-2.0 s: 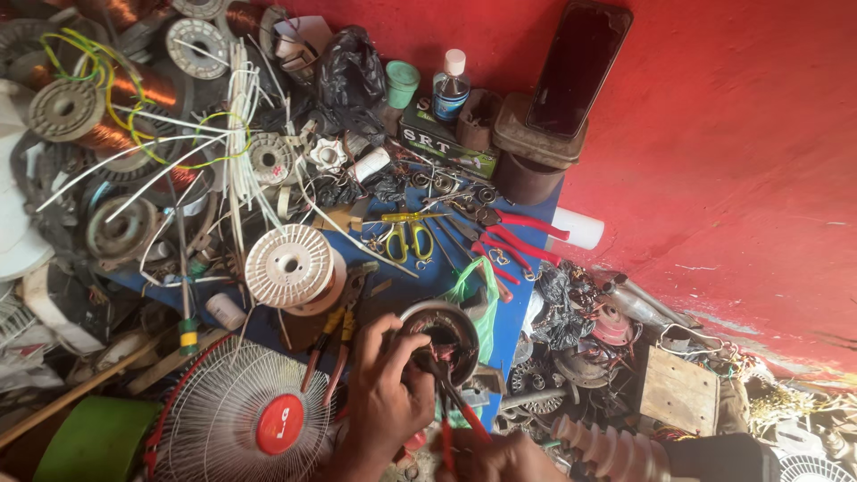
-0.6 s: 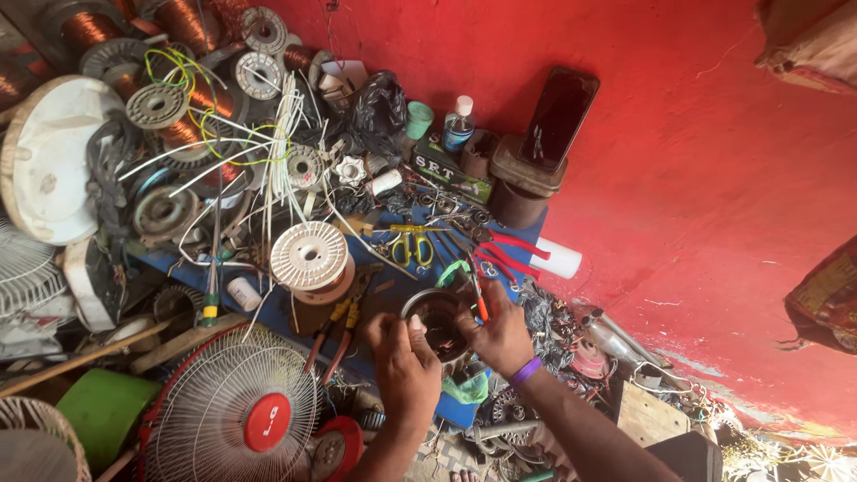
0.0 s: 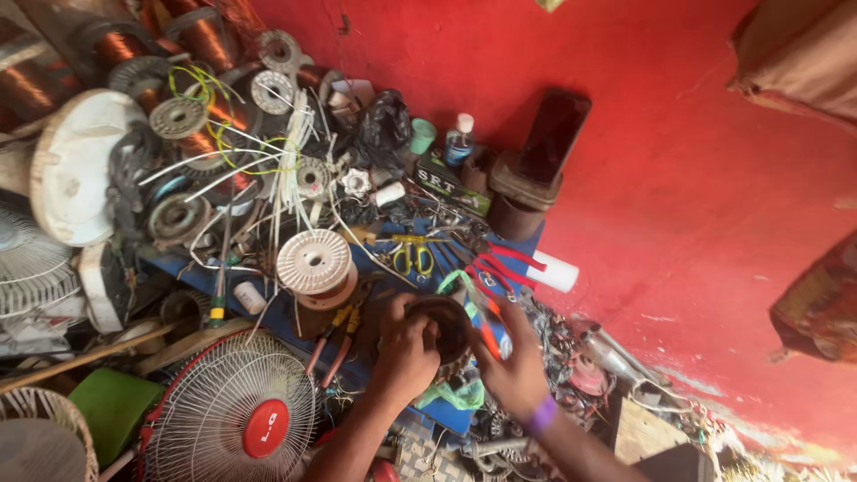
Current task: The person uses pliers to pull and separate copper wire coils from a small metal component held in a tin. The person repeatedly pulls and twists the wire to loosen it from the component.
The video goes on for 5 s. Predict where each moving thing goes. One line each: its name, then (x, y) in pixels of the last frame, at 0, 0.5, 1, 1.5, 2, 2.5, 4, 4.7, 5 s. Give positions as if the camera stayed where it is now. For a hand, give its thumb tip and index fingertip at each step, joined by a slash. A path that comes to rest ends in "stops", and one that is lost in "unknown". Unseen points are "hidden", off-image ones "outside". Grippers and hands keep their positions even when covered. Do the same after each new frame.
orange-handled cutting pliers: (486, 325) (451, 389) (447, 387) (523, 422) (489, 413) (473, 386) (449, 361) stops
left hand: (434, 331)/(433, 325) (426, 324)/(421, 319) (427, 324)/(421, 323) (435, 322)/(427, 315) (452, 349)/(430, 343) (437, 323)/(424, 325) (416, 340)/(417, 333) stops
right hand: (472, 335)/(488, 298) (456, 410)/(440, 405) (451, 394)/(439, 389) (525, 426)/(505, 423) (529, 459)/(481, 422) (503, 422)/(459, 396) (479, 390)/(436, 377) (472, 398)/(442, 374) (475, 412)/(440, 381)

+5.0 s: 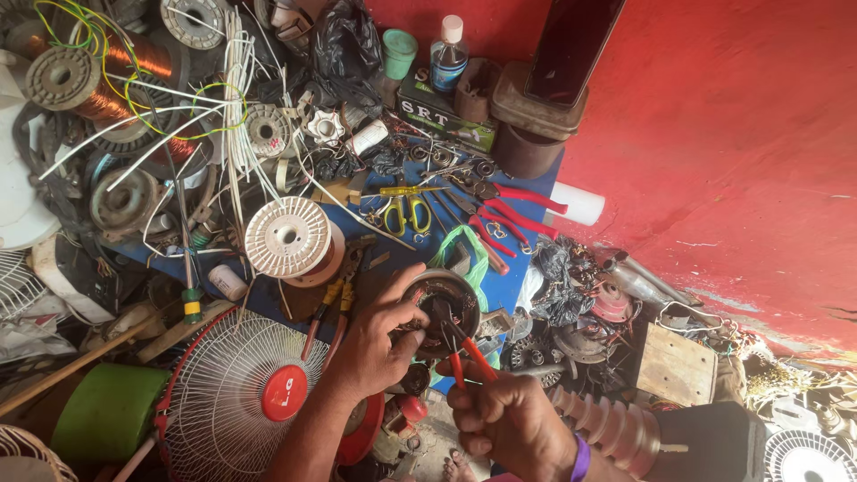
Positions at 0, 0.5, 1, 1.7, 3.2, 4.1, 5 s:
orange-handled cutting pliers: (462, 355) (509, 392) (511, 397) (475, 395) (462, 367) (457, 358) (453, 362)
left hand: (418, 336)/(422, 327) (436, 323)/(426, 323) (436, 320)/(442, 323) (432, 346)/(429, 313) (429, 346)/(428, 327) (421, 345)/(421, 328) (421, 348)/(427, 322)
right hand: (493, 419)/(451, 375) (540, 459)/(504, 408) (544, 397)/(559, 361) (510, 425)/(454, 415) (493, 424)/(450, 390) (497, 405)/(445, 379) (492, 408)/(432, 375)

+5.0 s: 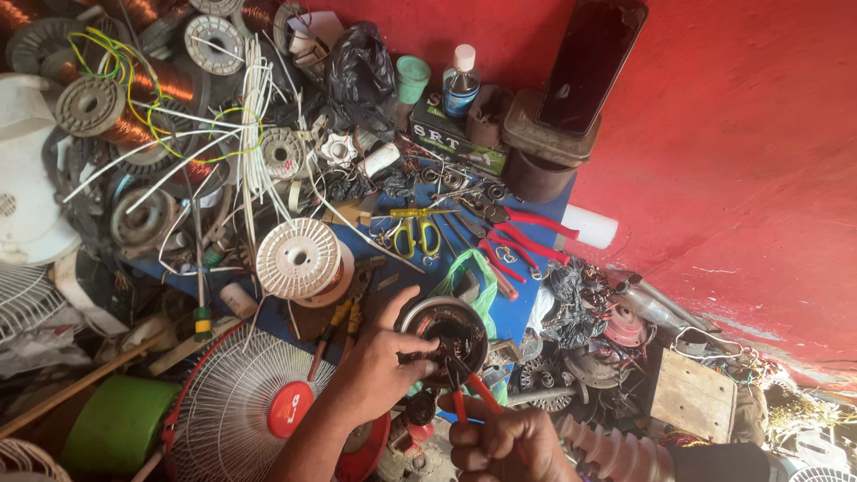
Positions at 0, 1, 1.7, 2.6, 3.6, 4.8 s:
orange-handled cutting pliers: (463, 386) (460, 384) (463, 392) (483, 405) (468, 391) (505, 250)
left hand: (431, 370)/(438, 343) (428, 365)/(434, 342) (429, 377)/(429, 322) (443, 358)/(444, 337) (437, 351)/(430, 338) (447, 344)/(430, 337)
right hand: (502, 435)/(441, 398) (493, 432)/(443, 393) (483, 442)/(458, 411) (511, 465)/(466, 420) (490, 432)/(482, 431) (498, 276)/(527, 221)

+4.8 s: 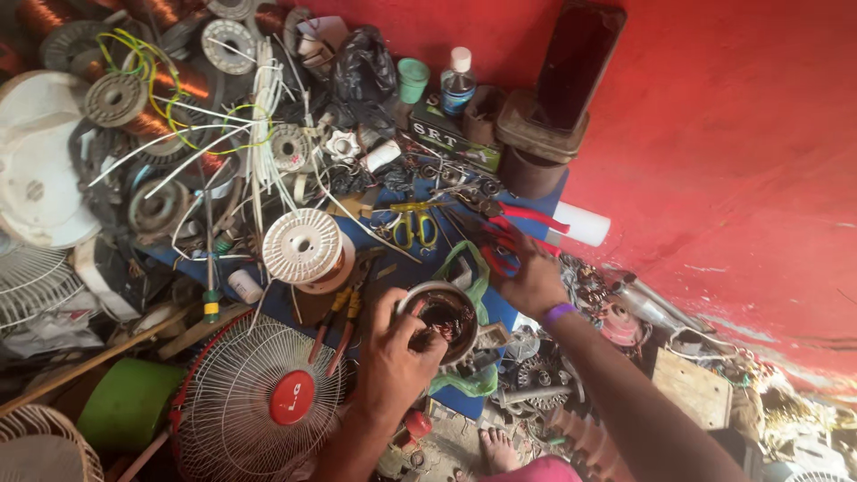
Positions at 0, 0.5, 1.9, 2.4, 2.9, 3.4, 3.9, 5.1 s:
orange-handled cutting pliers: (493, 246) (468, 242) (468, 242) (468, 242) (468, 239) (489, 224) (502, 392) (530, 276)
left hand: (434, 332)/(418, 325) (423, 331)/(412, 299) (425, 329)/(427, 301) (435, 333)/(438, 315) (427, 337)/(427, 318) (436, 335)/(439, 341) (429, 349)/(440, 343) (440, 334)/(422, 336)
right hand: (485, 270)/(513, 218) (451, 347)/(469, 283) (442, 345)/(444, 252) (446, 328)/(439, 272) (488, 244)/(483, 228) (501, 248)/(496, 217) (519, 449)/(504, 404) (530, 320)/(550, 262)

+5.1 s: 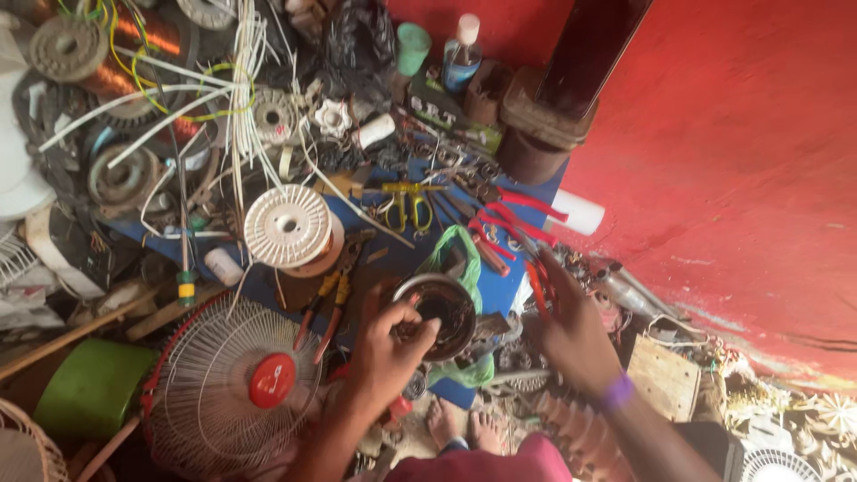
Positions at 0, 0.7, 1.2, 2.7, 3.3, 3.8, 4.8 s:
orange-handled cutting pliers: (534, 272) (423, 228) stops
screwdriver with worn reddish handle: (481, 246) (481, 246) (481, 246) (481, 246) (514, 235) (534, 393) (494, 365)
left hand: (435, 327)/(416, 327) (411, 338)/(393, 289) (422, 329)/(384, 284) (444, 366)/(431, 345) (403, 379)/(387, 324) (467, 371)/(401, 268) (468, 363)/(412, 269)
right hand: (527, 315)/(549, 256) (430, 336)/(451, 248) (455, 330)/(468, 265) (484, 202)/(486, 201) (542, 259)/(540, 251) (565, 426)/(565, 408) (515, 405)/(511, 370)

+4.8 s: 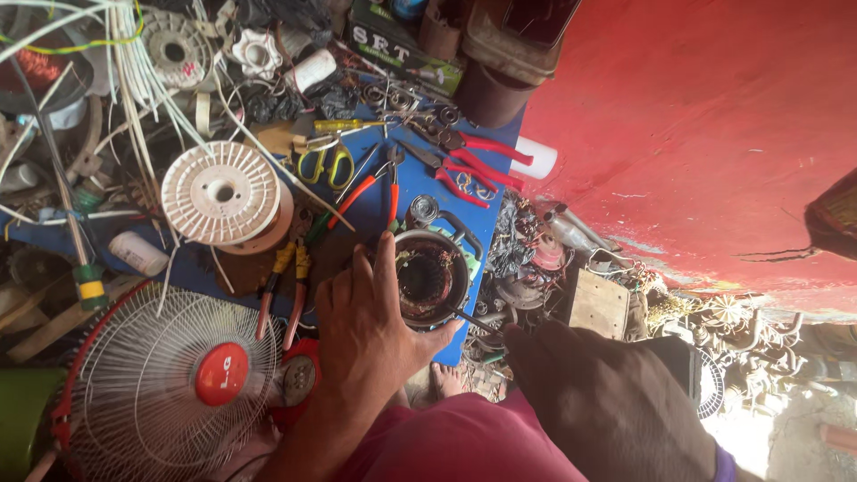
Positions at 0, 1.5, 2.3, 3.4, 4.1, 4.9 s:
screwdriver with worn reddish handle: (498, 333) (601, 350) (547, 359) (495, 371) (439, 306) (397, 256)
left hand: (454, 330)/(384, 232) (424, 308)/(406, 196) (403, 335)/(422, 212) (423, 347)/(433, 208) (405, 339)/(404, 273) (411, 333)/(390, 240)
right hand: (528, 375)/(519, 337) (623, 378)/(616, 369) (554, 383)/(538, 360) (523, 387)/(515, 356) (399, 291)/(375, 272) (334, 271)/(326, 250)

